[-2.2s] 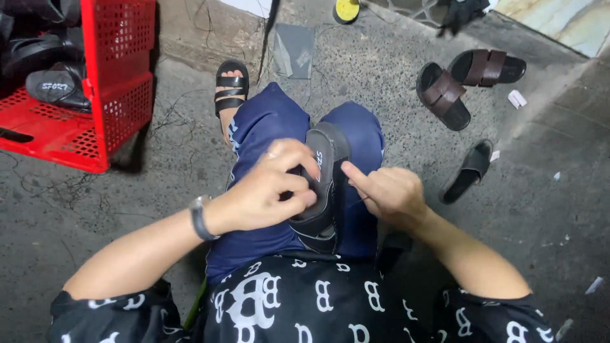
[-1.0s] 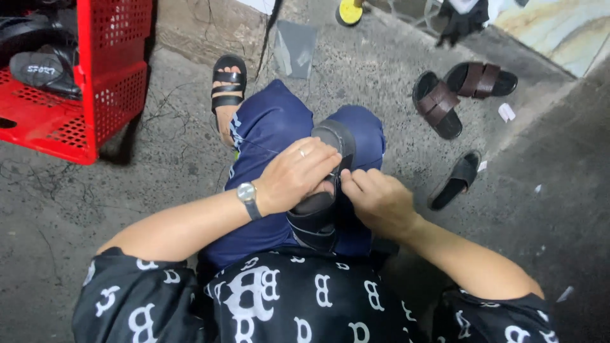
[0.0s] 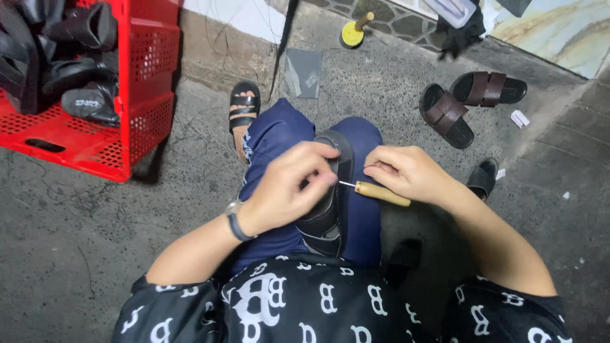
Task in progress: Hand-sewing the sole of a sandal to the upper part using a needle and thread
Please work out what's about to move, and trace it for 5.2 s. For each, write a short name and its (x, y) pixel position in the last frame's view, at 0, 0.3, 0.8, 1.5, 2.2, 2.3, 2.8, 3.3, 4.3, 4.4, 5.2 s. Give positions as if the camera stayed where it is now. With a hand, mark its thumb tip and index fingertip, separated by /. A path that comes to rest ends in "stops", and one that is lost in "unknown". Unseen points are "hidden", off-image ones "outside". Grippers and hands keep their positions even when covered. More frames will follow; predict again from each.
black and grey SPORT sandal: (329, 198) (336, 216) (334, 197) (331, 192) (330, 188) (330, 188) (328, 196) (323, 192) (320, 193) (321, 189) (332, 186)
wooden-handled sewing awl: (376, 191) (380, 209) (354, 187) (351, 188) hidden hidden hidden (351, 187) (347, 186) (346, 185) (368, 195)
thin dark sewing thread: (306, 181) (317, 186) (333, 173) (323, 177) (313, 181) (294, 159) (294, 164) (295, 168) (325, 177) hidden hidden
left hand: (332, 176)/(331, 182) (243, 159)/(240, 156) (332, 183)/(330, 179) (334, 195)/(337, 180) (309, 176)/(302, 162) (261, 136)/(242, 135) (316, 168)/(319, 180) (215, 95)/(217, 96) (322, 185)/(328, 173) (317, 188)/(325, 174) (346, 190)/(351, 164)
right hand: (372, 170)/(369, 170) (401, 205)/(400, 189) (357, 192)/(361, 189) (402, 206)/(367, 183) (481, 199)/(460, 204) (549, 190)/(513, 198) (355, 180)/(338, 169) (366, 188)/(350, 177) (347, 191)/(342, 177) (347, 190)/(340, 175) (382, 195)/(351, 175)

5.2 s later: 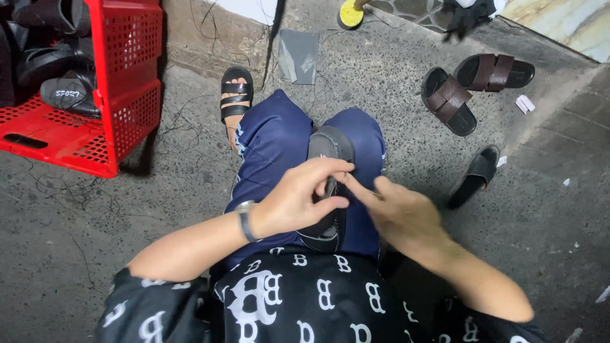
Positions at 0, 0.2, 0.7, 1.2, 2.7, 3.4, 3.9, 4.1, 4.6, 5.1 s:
wooden-handled sewing awl: (367, 197) (373, 200) (383, 191) (393, 181) (346, 186) hidden hidden hidden (360, 194) (348, 182)
thin dark sewing thread: hidden hidden (334, 195) (362, 187) hidden (327, 200) (285, 165) (290, 166) (343, 197) (290, 166)
left hand: (343, 193)/(348, 166) (339, 191)/(343, 161) (324, 196)/(328, 162) (315, 166)/(303, 162) (328, 213)/(330, 212) (322, 193)/(304, 189) (205, 95)/(209, 110) (215, 100)/(213, 87) (312, 148)/(315, 153) (161, 104)/(162, 77)
right hand: (381, 197)/(349, 176) (386, 218)/(367, 189) (348, 203)/(345, 197) (386, 182)/(388, 159) (346, 189)/(346, 183) (345, 207)/(338, 206) (544, 180)/(535, 188) (503, 156)/(498, 178) (362, 170)/(335, 162) (365, 185)/(349, 174)

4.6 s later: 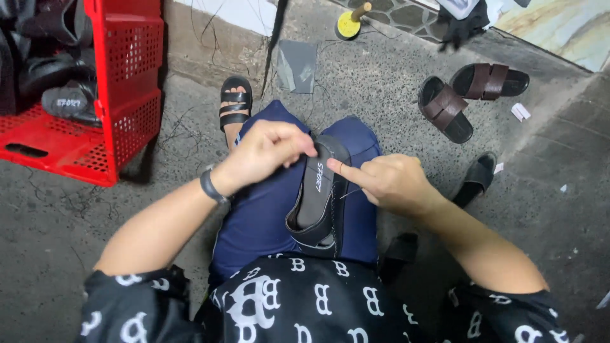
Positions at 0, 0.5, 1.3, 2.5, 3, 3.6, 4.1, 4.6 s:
wooden-handled sewing awl: (358, 192) (346, 180) (344, 184) hidden (350, 194) (343, 177) stops
thin dark sewing thread: (341, 195) (289, 166) hidden (290, 172) (289, 168) (287, 164) hidden hidden
left hand: (309, 147)/(313, 152) (162, 105)/(163, 79) (318, 191)/(326, 192) (256, 138)/(248, 135) (310, 171)/(310, 183) (208, 104)/(203, 90) (334, 183)/(327, 160) (319, 192)/(325, 195)
right hand: (360, 169)/(333, 161) (363, 182)/(347, 172) (343, 189)/(339, 174) (547, 198)/(528, 200) (355, 171)/(331, 157) (361, 180)/(346, 168) (369, 181)/(338, 170) (344, 180)/(339, 167)

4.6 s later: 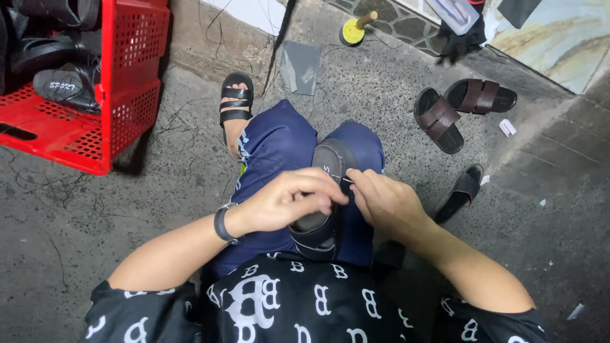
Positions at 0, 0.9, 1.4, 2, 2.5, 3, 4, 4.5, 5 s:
black and grey SPORT sandal: (320, 205) (327, 202) (332, 199) (329, 198) (322, 201) (323, 200) (325, 195) stops
wooden-handled sewing awl: (351, 181) hidden hidden (372, 186) (351, 178) (345, 175) hidden hidden (364, 184)
thin dark sewing thread: hidden (330, 196) (339, 190) (350, 183) hidden hidden (330, 192) (291, 154) (336, 152)
left hand: (330, 197)/(337, 200) (325, 197)/(331, 158) (325, 168)/(314, 163) (290, 142)/(284, 154) (343, 192)/(335, 162) (347, 193)/(326, 185) (321, 192)/(336, 140) (200, 79)/(192, 82) (320, 132)/(325, 138)
right hand: (353, 186)/(348, 172) (342, 203)/(340, 197) (373, 182)/(375, 164) (362, 189)/(361, 169) (373, 183)/(347, 169) (356, 187)/(344, 168) (348, 194)/(339, 192) unknown

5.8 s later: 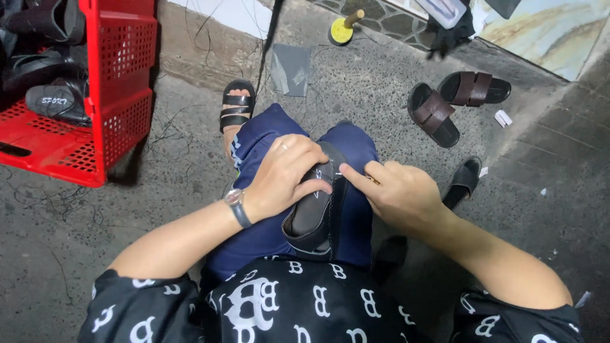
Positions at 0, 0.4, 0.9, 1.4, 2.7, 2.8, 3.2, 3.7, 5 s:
black and grey SPORT sandal: (315, 203) (320, 205) (322, 213) (318, 200) (324, 202) (325, 200) (331, 200) (329, 199) (321, 207)
wooden-handled sewing awl: (368, 177) (349, 179) (371, 183) hidden (377, 181) (373, 183) (364, 188) hidden (352, 177)
thin dark sewing thread: hidden hidden hidden (321, 170) (351, 182) (352, 170) (329, 186) (286, 142) hidden
left hand: (336, 190)/(327, 159) (335, 209)/(337, 210) (333, 200)/(331, 169) (315, 169)/(304, 151) (339, 189)/(342, 144) (345, 167)/(346, 155) (324, 207)/(334, 156) (231, 70)/(229, 54) (345, 199)/(335, 164)
right hand: (367, 181)/(339, 165) (350, 185)/(345, 174) (364, 181)/(344, 170) (353, 175)/(329, 158) (360, 181)/(354, 188) (370, 167)/(359, 173) (339, 187)/(334, 179) (608, 127)/(599, 108) (373, 185)/(352, 171)

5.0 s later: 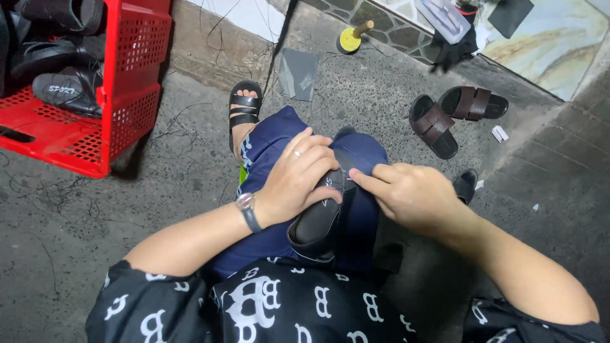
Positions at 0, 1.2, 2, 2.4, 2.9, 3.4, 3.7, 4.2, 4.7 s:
black and grey SPORT sandal: (322, 208) (332, 232) (319, 204) (319, 207) (318, 204) (318, 212) (320, 184) (330, 198) (346, 199)
wooden-handled sewing awl: (354, 179) (388, 205) outside (361, 196) (353, 179) (363, 194) (370, 203) (356, 210) (378, 220)
thin dark sewing thread: hidden hidden (282, 157) (286, 158) (290, 159) (246, 169) (208, 178) (208, 178) (299, 147)
left hand: (347, 201)/(338, 165) (346, 199)/(356, 180) (207, 108)/(206, 95) (315, 173)/(313, 187) (223, 118)/(205, 114) (346, 211)/(328, 151) (356, 212)/(361, 167) (344, 220)/(333, 209) (347, 216)/(347, 200)
right hand: (374, 187)/(353, 174) (437, 222)/(387, 196) outside (363, 181)/(344, 166) (367, 182)/(353, 172) (360, 177)/(345, 172) (377, 207)/(370, 195) (356, 216)/(353, 201) (367, 222)/(364, 208)

